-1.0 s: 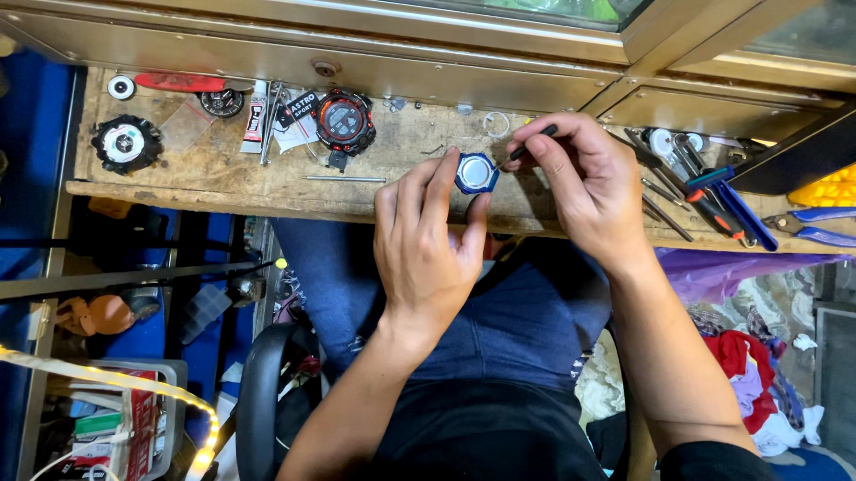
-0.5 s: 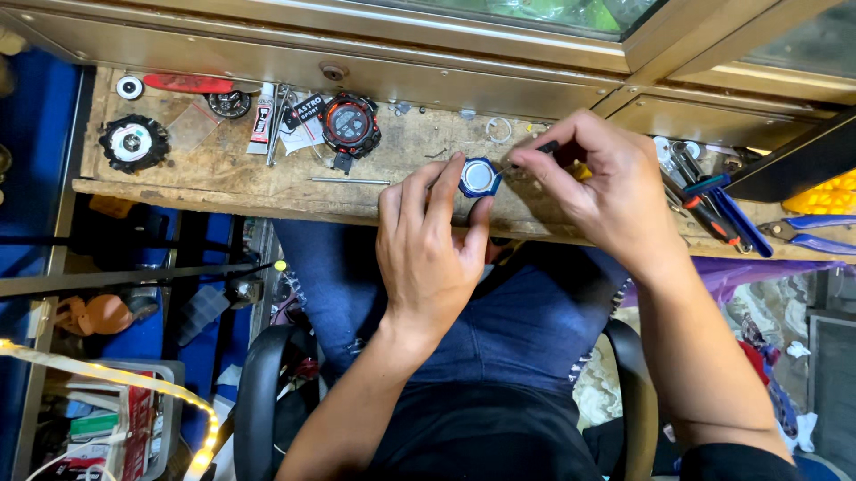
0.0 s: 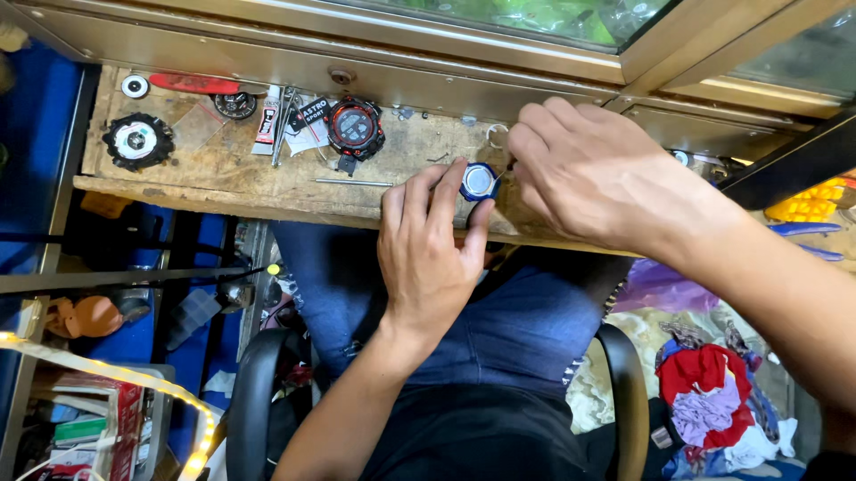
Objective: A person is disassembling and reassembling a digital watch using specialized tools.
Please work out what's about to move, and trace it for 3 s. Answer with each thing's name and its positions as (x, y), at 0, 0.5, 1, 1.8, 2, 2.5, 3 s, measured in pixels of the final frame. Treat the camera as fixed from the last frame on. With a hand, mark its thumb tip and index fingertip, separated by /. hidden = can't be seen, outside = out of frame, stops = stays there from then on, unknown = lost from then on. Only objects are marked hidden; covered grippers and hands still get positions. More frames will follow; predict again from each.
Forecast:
small black screwdriver: (508, 167) (510, 166) hidden hidden hidden (559, 154) (541, 169)
left hand: (487, 199)/(464, 163) (487, 199)/(464, 163) (485, 201)/(462, 164) (488, 202)/(466, 166) (490, 201)/(465, 165) (494, 201)/(464, 166) (389, 152)/(322, 105)
right hand: (515, 168)/(533, 159) (502, 173)/(529, 160) (482, 167)/(528, 157) (493, 166)/(536, 163) (516, 176)/(531, 154) (537, 167)/(550, 158) (543, 169)/(548, 144)

